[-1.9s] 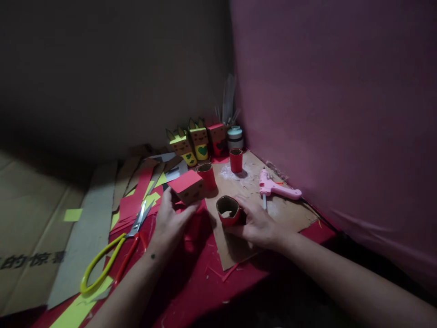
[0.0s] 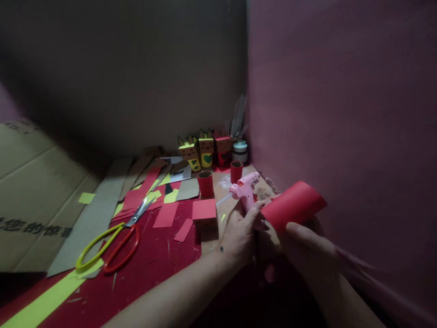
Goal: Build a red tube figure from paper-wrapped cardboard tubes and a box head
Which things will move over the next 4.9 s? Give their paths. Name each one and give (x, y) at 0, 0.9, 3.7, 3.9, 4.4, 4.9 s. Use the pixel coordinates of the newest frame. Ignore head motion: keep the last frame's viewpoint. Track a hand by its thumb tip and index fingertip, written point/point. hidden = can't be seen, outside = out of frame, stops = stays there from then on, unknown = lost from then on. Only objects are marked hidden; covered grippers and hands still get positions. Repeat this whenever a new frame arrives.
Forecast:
red paper-wrapped cardboard tube: (294, 207) hidden (224, 186) (231, 181) (230, 186) (229, 186)
pink hot glue gun: (246, 190) (176, 187) (175, 195) (175, 200) (181, 204) (188, 209)
left hand: (265, 199)/(265, 197) (199, 209)/(202, 209) (194, 212)/(193, 209) (199, 213)/(195, 209) unknown

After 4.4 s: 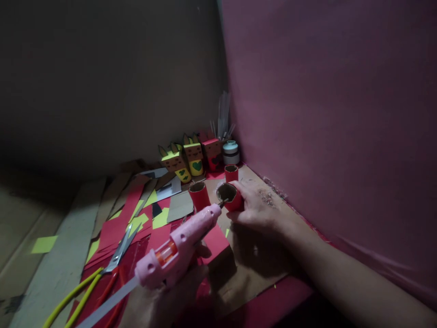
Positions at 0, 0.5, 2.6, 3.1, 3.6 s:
red paper-wrapped cardboard tube: (230, 197) (229, 198) (226, 204) (227, 206) (227, 209)
pink hot glue gun: (174, 244) (184, 250) hidden (186, 252) (183, 250)
right hand: (233, 214)/(222, 198) (233, 214)/(223, 201) (233, 214)/(219, 206) stops

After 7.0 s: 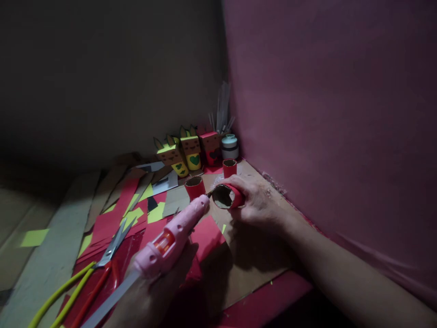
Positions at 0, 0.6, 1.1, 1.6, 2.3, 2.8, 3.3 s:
red paper-wrapped cardboard tube: (227, 196) (228, 196) (229, 193) (229, 191) (230, 188) stops
pink hot glue gun: (172, 237) (172, 237) (174, 237) (175, 237) (178, 240) (181, 241) (183, 245)
right hand: (238, 207)/(216, 194) (237, 206)/(216, 193) (237, 203)/(218, 189) (237, 202)/(220, 188) (237, 198)/(221, 184) stops

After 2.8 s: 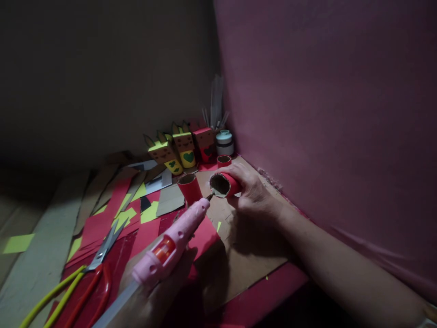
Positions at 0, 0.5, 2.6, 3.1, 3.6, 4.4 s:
red paper-wrapped cardboard tube: (224, 185) (225, 183) (221, 190) (219, 192) (272, 146) (321, 209)
pink hot glue gun: (171, 242) (174, 246) (181, 258) hidden hidden (269, 190)
left hand: (204, 236)/(207, 214) (203, 239)/(208, 218) (198, 253)/(208, 214) unknown
right hand: (231, 193)/(215, 180) (231, 192)/(216, 179) (227, 197)/(209, 183) (227, 200)/(206, 185) (254, 161)/(260, 140) (299, 218)/(303, 187)

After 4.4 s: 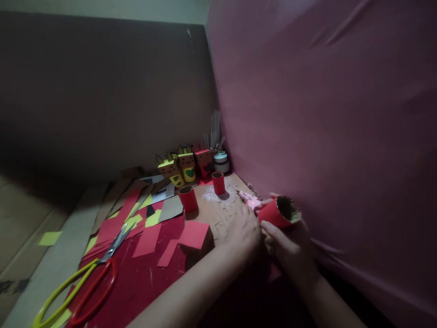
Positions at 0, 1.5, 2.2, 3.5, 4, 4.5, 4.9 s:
cardboard box head with red top: (196, 240) (140, 200) (152, 207) (160, 214) stops
red paper-wrapped cardboard tube: (279, 213) (172, 226) (176, 237) (179, 235) stops
left hand: (257, 228)/(262, 213) (130, 203)/(145, 195) (145, 209)/(152, 198) (156, 218)/(155, 200) (159, 218)/(157, 200) (160, 219)/(158, 201) (161, 221)/(160, 201)
right hand: (262, 220)/(268, 197) (168, 250)/(162, 233) (169, 250)/(164, 235) (168, 253)/(167, 234) (170, 252)/(166, 230) stops

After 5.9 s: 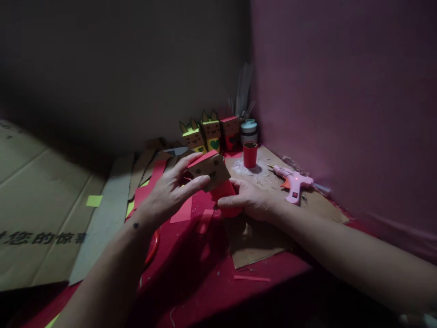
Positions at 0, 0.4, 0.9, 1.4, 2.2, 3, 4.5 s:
cardboard box head with red top: (209, 170) (215, 163) (220, 161) (220, 163) (221, 163) (223, 163) (231, 166)
red paper-wrapped cardboard tube: (226, 196) (227, 191) (228, 193) (228, 194) (231, 185) (231, 186) (234, 190)
left hand: (209, 175)/(204, 154) (222, 159)/(219, 140) (226, 158)/(226, 144) (226, 161)/(228, 146) (222, 167)/(228, 142) (226, 168)/(229, 143) (244, 196)/(236, 177)
right hand: (216, 208)/(211, 189) (219, 201)/(215, 185) (224, 182)/(216, 175) (223, 184)/(214, 176) (216, 194)/(213, 173) (217, 192)/(215, 171) (231, 183)/(220, 144)

